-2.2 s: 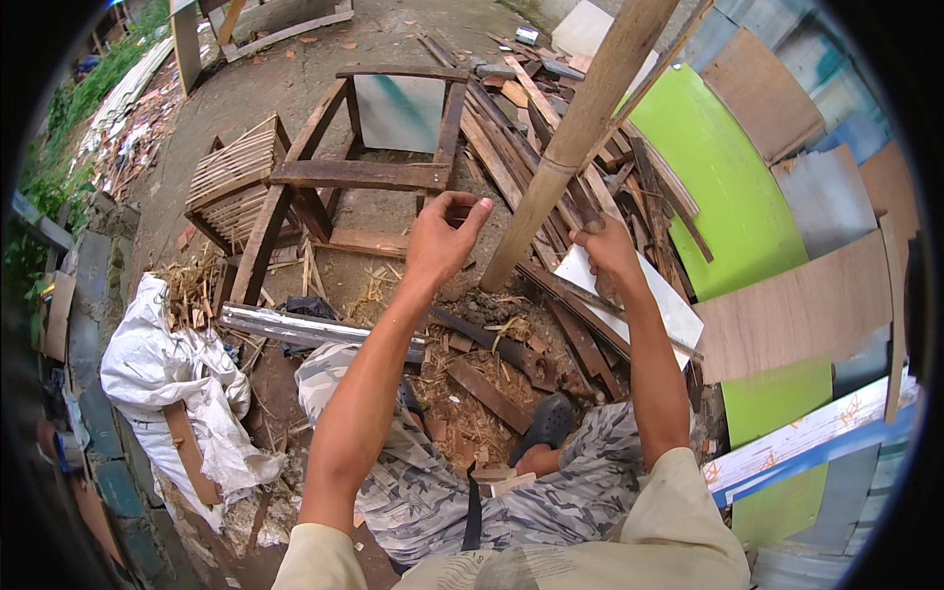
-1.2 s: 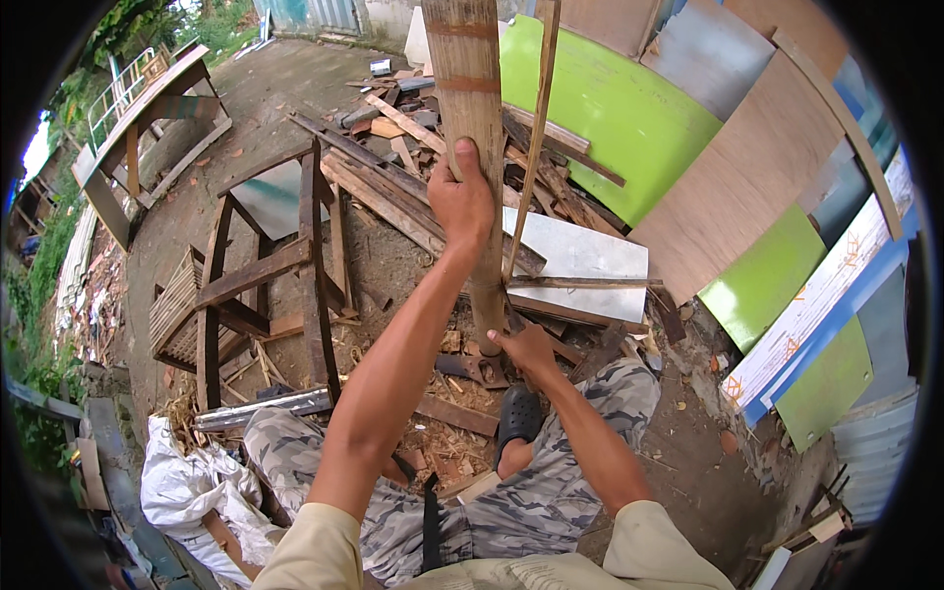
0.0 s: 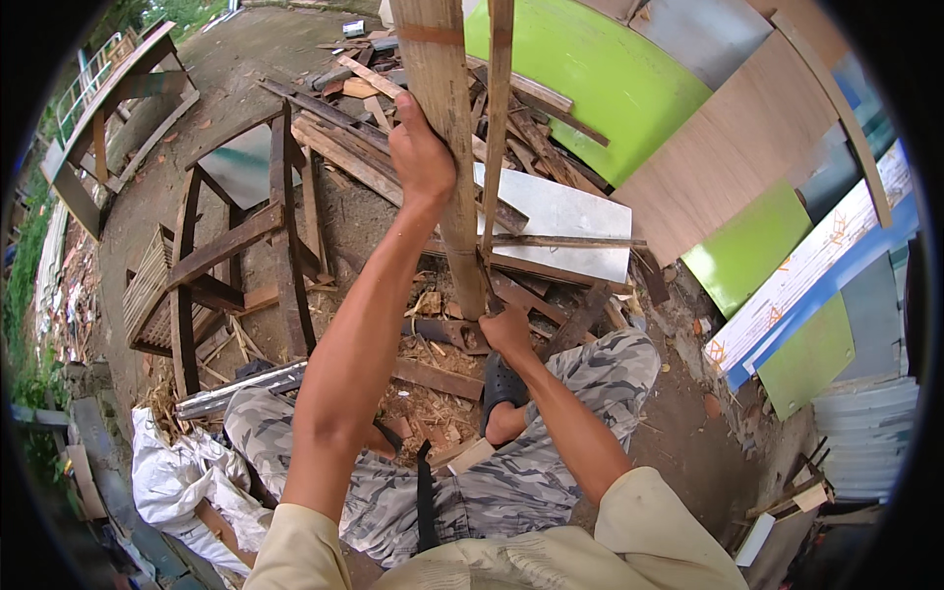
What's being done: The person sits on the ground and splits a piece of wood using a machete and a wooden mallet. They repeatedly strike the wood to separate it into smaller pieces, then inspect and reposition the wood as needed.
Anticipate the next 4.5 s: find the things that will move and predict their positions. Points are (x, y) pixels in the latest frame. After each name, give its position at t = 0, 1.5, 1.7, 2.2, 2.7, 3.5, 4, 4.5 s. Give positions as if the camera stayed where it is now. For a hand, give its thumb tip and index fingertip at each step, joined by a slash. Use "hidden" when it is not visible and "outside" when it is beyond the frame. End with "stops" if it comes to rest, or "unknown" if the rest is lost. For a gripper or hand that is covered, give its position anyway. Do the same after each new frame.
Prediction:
wide bamboo plank: (445, 147) (408, 140) (379, 152) (322, 187) (273, 148) (270, 126) (250, 171) (236, 219)
machete: (490, 292) (479, 303) (476, 307) (489, 337) (481, 266) (505, 262) (507, 282) (520, 255)
thin bamboo strip: (497, 118) (531, 141) (600, 150) (548, 130) (591, 116) (550, 288) stops
left hand: (398, 94)/(447, 114) (351, 99)/(395, 97) (321, 124)/(363, 110) (257, 167)/(293, 137) (153, 129)/(207, 96) (118, 99)/(162, 56) (79, 168)/(140, 133) (76, 218)/(125, 197)
right hand: (483, 317)/(495, 329) (466, 362)/(472, 371) (471, 358)/(478, 368) (495, 366)/(497, 373) (485, 315)/(488, 323) (499, 293)/(510, 296) (490, 312)/(497, 312) (526, 300)/(538, 295)

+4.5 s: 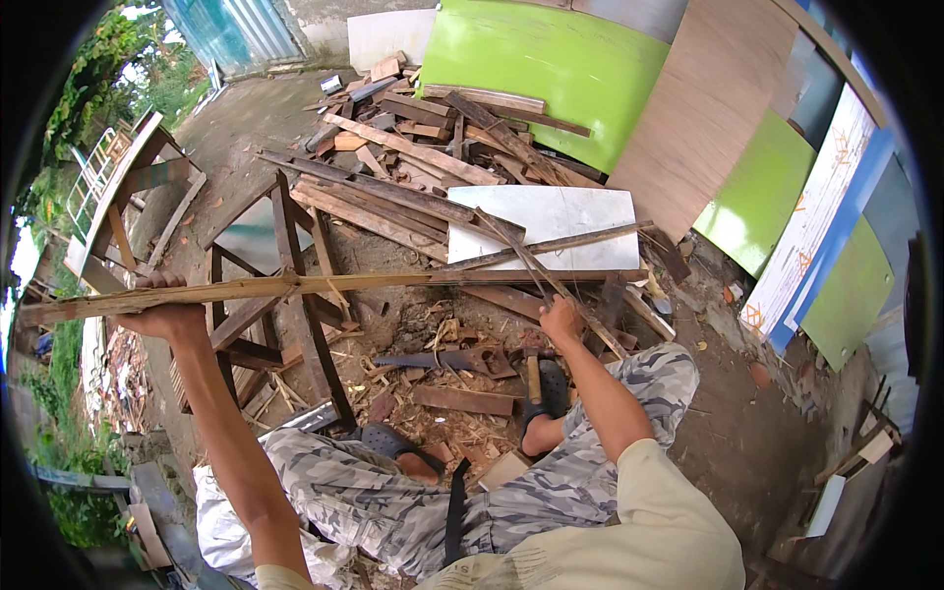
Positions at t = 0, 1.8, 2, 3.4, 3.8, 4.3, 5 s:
wide bamboo plank: (243, 289) (252, 338) (242, 329) (259, 315) (264, 314) (261, 312) (261, 326)
machete: (528, 265) (495, 285) (489, 294) (343, 312) (369, 301) (330, 305) (343, 306)
thin bamboo strip: (565, 294) (517, 269) (511, 261) stops
left hand: (111, 309)/(148, 288) (199, 358)/(222, 332) (202, 347)/(214, 321) (186, 352)/(214, 323) (180, 364)/(211, 337) (173, 365)/(201, 330) (177, 376)/(211, 357)
right hand: (543, 309)/(554, 301) (526, 303)/(530, 287) (517, 321)/(521, 300) (385, 353)/(403, 338) (394, 345)/(411, 342) (363, 346)/(379, 345) (380, 340)/(393, 339)

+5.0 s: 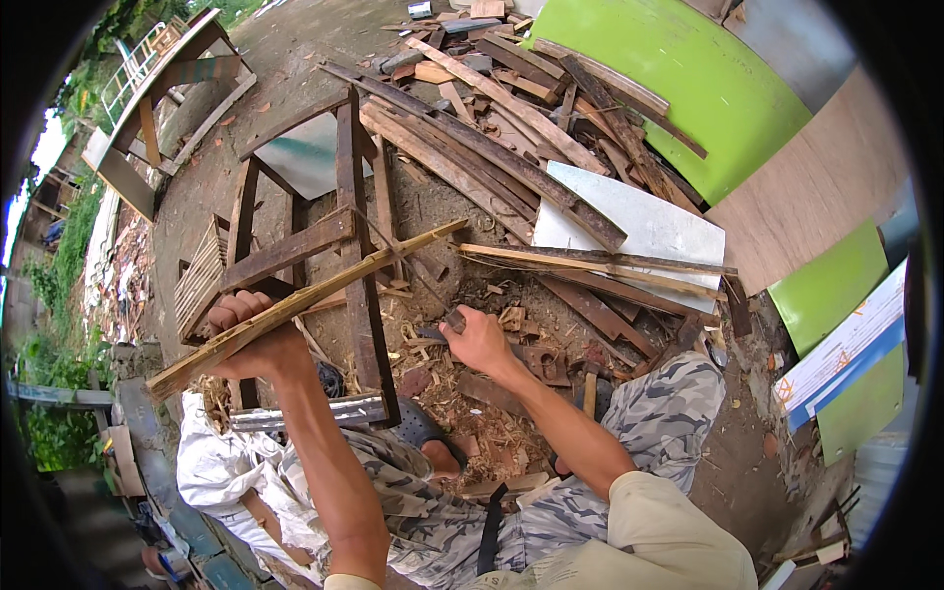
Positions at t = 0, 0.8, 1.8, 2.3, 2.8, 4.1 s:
wide bamboo plank: (313, 296) (316, 288) (303, 297) (300, 315) (290, 353) (331, 337)
machete: (410, 270) (489, 260) (449, 234) (651, 224) (395, 349) (421, 316)
left hand: (184, 355)/(235, 330) (188, 348)/(232, 333) (140, 415)/(159, 410) (151, 389)/(191, 392) (171, 373)/(220, 382) (268, 327)/(302, 339)
right hand: (447, 323)/(460, 323) (494, 305)/(501, 308) (540, 260)/(548, 251) (658, 285)/(670, 281) (467, 425)/(496, 415) (481, 377)/(491, 371)

